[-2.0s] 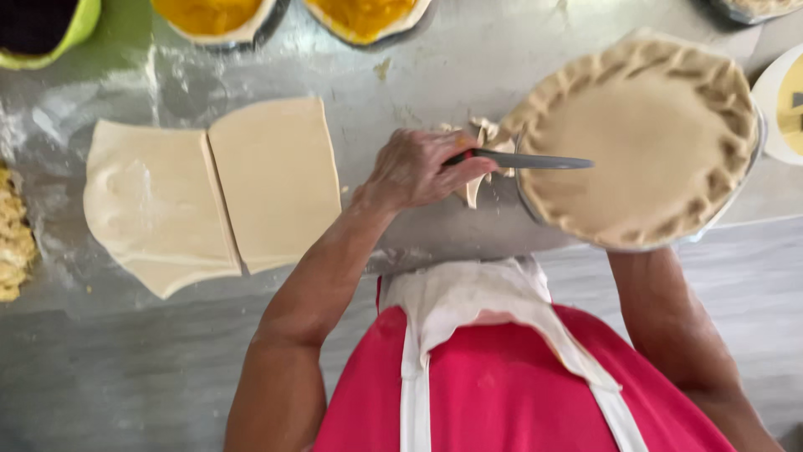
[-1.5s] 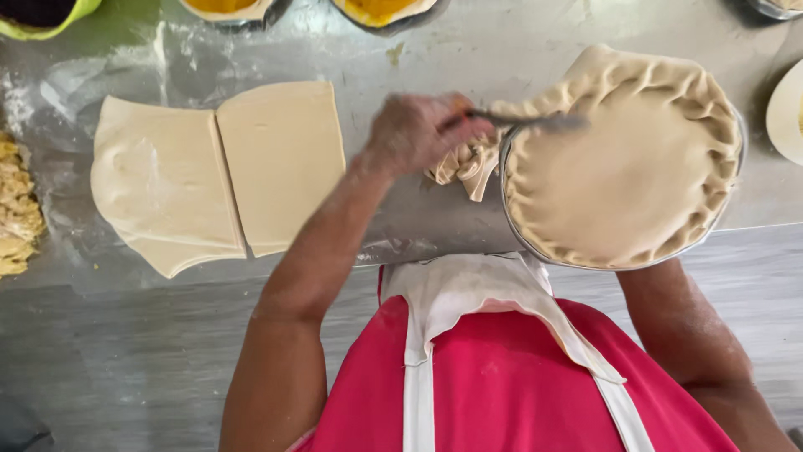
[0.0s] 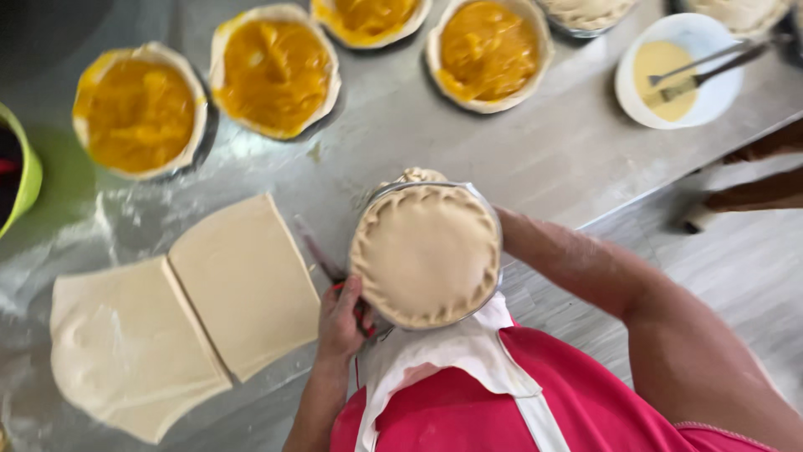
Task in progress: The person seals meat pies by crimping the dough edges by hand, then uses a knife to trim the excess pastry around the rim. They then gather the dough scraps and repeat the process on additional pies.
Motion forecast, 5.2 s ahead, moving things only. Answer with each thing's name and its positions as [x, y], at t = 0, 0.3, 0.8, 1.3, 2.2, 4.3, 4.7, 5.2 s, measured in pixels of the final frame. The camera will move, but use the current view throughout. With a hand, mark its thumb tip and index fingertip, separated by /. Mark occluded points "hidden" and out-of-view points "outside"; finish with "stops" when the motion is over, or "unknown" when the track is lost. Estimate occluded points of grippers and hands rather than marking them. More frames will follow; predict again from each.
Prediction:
knife with red and black handle: [329, 269] [360, 229] [513, 119] [510, 94] [303, 218] [297, 240] stops
crimped pie in tin: [427, 255] [453, 225] [598, 123] [602, 74] [604, 170] stops
pie tin with orange filling: [489, 51] [489, 51] [489, 51] [489, 51] [492, 65] [476, 160] stops
rectangular dough sheet: [245, 286] [245, 286] [245, 286] [245, 286] [245, 286] [255, 288] [265, 306] [260, 301]
left hand: [353, 275]/[365, 285] [386, 233]/[394, 244] [538, 118]/[533, 131] [537, 92]/[533, 97] [317, 231]/[293, 214] [247, 355]/[239, 338] [240, 317]/[226, 314] [240, 317]/[248, 304]
right hand: [462, 151]/[423, 158] [536, 215]/[492, 215] [675, 104]/[659, 108] [684, 106]/[669, 107] [514, 88]/[508, 97] [255, 218]/[244, 211] [281, 282]/[267, 269] [294, 307]/[279, 289]

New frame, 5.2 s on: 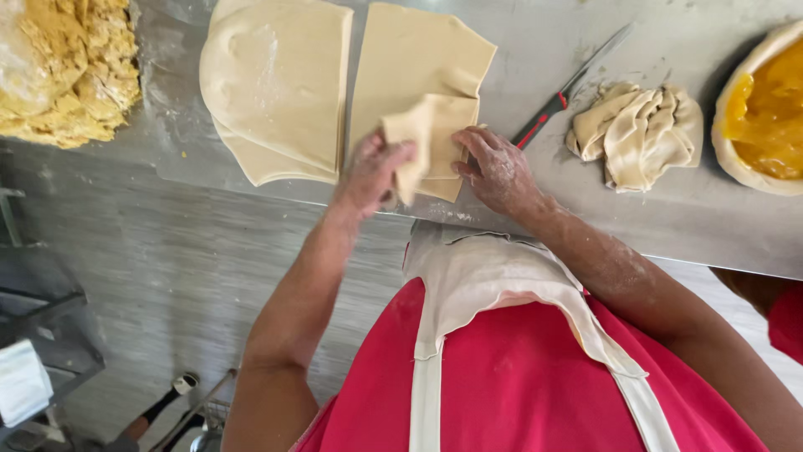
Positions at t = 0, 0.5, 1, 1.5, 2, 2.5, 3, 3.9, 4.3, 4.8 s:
pie tin with orange filling: [768, 110] [768, 110] [768, 110] [768, 110] [768, 110] [768, 110] [768, 110] [652, 140] [716, 125] [701, 125]
rectangular dough sheet: [429, 141] [327, 161] [611, 213] [744, 196] [705, 210] [698, 215] [712, 164] [683, 147] [744, 132] [725, 131]
pile of dough scraps: [635, 134] [560, 142] [647, 97] stops
left hand: [415, 146]/[421, 136] [279, 175]/[294, 128] [613, 187]/[615, 162] [735, 123]/[710, 112] [665, 173]/[660, 143] [639, 215]/[648, 208] [655, 259]/[701, 231] [685, 207]/[714, 151] [636, 170]/[639, 146] [640, 158]/[633, 145]
right hand: [456, 171]/[456, 142] [523, 177]/[582, 135] [717, 238]/[639, 178] [773, 248]/[770, 239] [739, 248]/[769, 238] [698, 265]/[717, 257] [733, 233]/[739, 217] [745, 163]/[733, 153] [682, 173]/[691, 154] [641, 154]/[638, 150]

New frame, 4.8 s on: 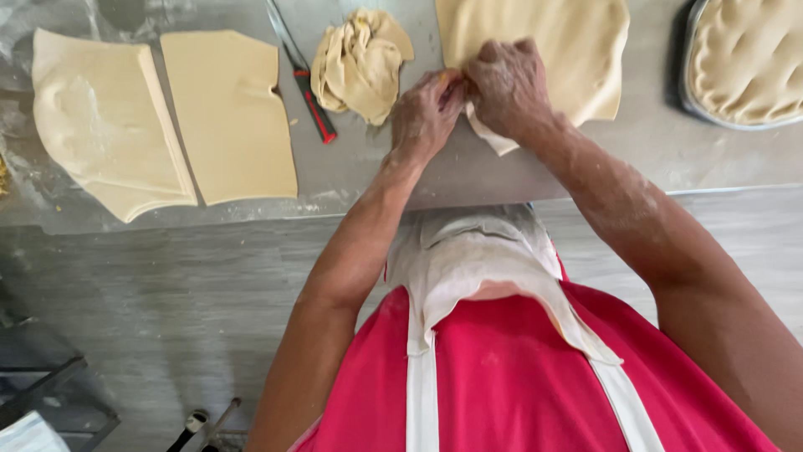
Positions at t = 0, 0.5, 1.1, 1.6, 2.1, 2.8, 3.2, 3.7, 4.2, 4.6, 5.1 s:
pie tin with orange filling: [536, 50] [533, 64] [543, 72] [546, 99] [526, 71] [527, 96] [533, 85] [526, 120] [537, 108] [541, 75] [541, 74]
rectangular dough sheet: [536, 50] [533, 63] [543, 71] [547, 97] [525, 70] [527, 95] [533, 84] [526, 120] [537, 107] [540, 74] [541, 73]
left hand: [464, 107]/[457, 96] [466, 104]/[463, 93] [465, 102]/[464, 86] [475, 84]/[477, 71] [452, 131]/[457, 111] [466, 106]/[467, 91] [462, 105]/[464, 95] [462, 109]/[464, 96] [464, 87]/[468, 77] [459, 137]/[464, 122] [473, 96]/[475, 83]
right hand: [472, 102]/[469, 99] [471, 109]/[470, 94] [470, 105]/[473, 93] [481, 95]/[484, 92] [469, 124]/[465, 116] [469, 114]/[466, 109] [469, 112]/[469, 96] [469, 117]/[471, 112] [469, 99]/[477, 93] [470, 130]/[473, 116] [481, 102]/[482, 88]

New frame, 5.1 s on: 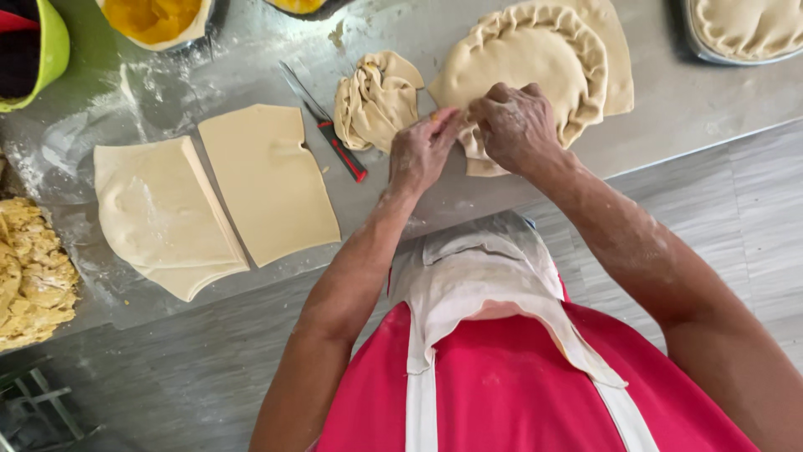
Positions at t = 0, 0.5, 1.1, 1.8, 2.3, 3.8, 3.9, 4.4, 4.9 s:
knife with red and black handle: [324, 122] [324, 122] [324, 122] [300, 193] [296, 307] [313, 321] [268, 281] [344, 278] [324, 294]
pie tin with orange filling: [524, 82] [543, 75] [529, 112] [532, 169] [600, 77] [565, 150] [582, 118] [567, 129] [570, 139]
rectangular dough sheet: [524, 82] [543, 75] [529, 112] hidden hidden hidden hidden hidden hidden
left hand: [465, 117]/[464, 104] [470, 111]/[467, 97] [444, 149]/[448, 144] [374, 170]/[333, 149] [393, 204]/[391, 178] [408, 166]/[389, 164] [404, 162]/[384, 168] [422, 167]/[402, 165] [420, 177]/[405, 166]
right hand: [474, 120]/[472, 107] [477, 112]/[474, 106] [560, 48]/[572, 11] [570, 147]/[521, 111] [609, 34]/outside [607, 85]/[514, 69] [618, 76]/[522, 61] [619, 87]/[519, 70] [629, 95]/[522, 86]

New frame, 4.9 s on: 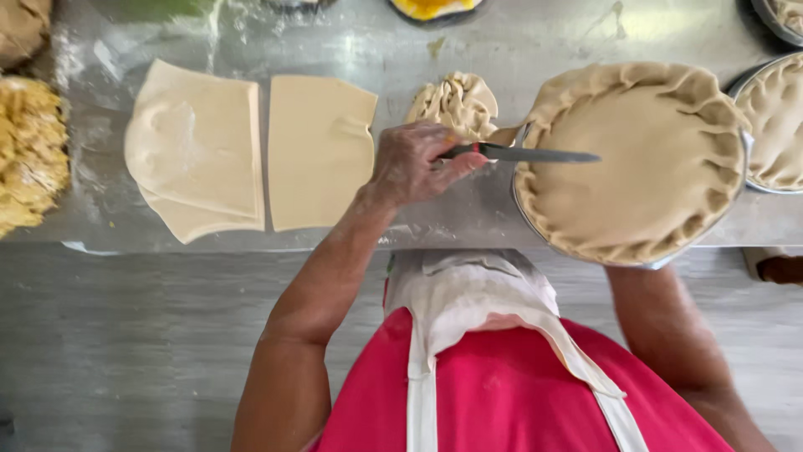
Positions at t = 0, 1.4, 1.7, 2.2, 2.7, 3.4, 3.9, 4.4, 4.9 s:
knife with red and black handle: [514, 153] [491, 170] [606, 147] [730, 102] [783, 82] [395, 180] [279, 128] [253, 98] [253, 83]
pie tin with orange filling: [631, 163] [561, 214] [677, 233] outside outside stops
pie tin with orange filling: hidden hidden hidden outside outside outside outside [636, 120] [636, 120]
rectangular dough sheet: [321, 152] [321, 152] [321, 152] [321, 152] [321, 152] [321, 152] [321, 152] [321, 152] [373, 150]
left hand: [478, 158]/[459, 147] [460, 196]/[464, 189] [589, 180]/[578, 192] [718, 129]/[699, 132] [763, 119]/[757, 112] [414, 199]/[410, 189] [312, 158]/[311, 147] [281, 124]/[254, 96] [345, 97]/[338, 91]
right hand: [697, 138]/[608, 107] [658, 179]/[575, 171] [704, 247]/[655, 218] outside outside outside [703, 31]/[669, 22] [561, 185]/[551, 194] [418, 89]/[415, 82]

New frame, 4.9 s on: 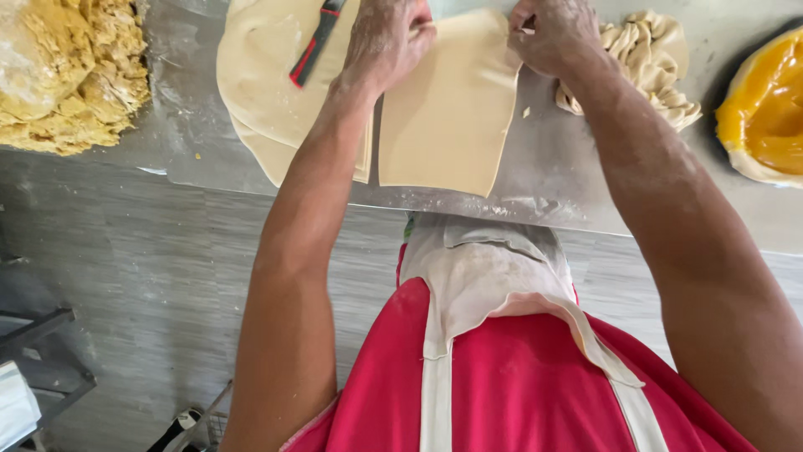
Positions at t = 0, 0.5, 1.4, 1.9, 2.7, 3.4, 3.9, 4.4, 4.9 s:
pie tin with orange filling: [768, 107] [768, 107] [768, 107] [768, 107] [768, 107] [750, 129] [766, 92] outside [787, 157]
rectangular dough sheet: [448, 107] [443, 159] [746, 175] [714, 157] [770, 108] [745, 132] [773, 93] outside [784, 157]
left hand: [428, 38]/[421, 30] [417, 133]/[408, 118] [700, 59]/[686, 60] [630, 130]/[655, 117] [723, 197]/[778, 155] [735, 134]/[773, 66] [683, 148]/[699, 103] [708, 151]/[709, 133] [704, 141]/[704, 127]
right hand: [515, 38]/[513, 28] [476, 148]/[487, 129] outside [713, 214]/[744, 202] [767, 181]/outside [761, 190]/[788, 165] outside [709, 152]/[710, 135] [692, 145]/[693, 136]

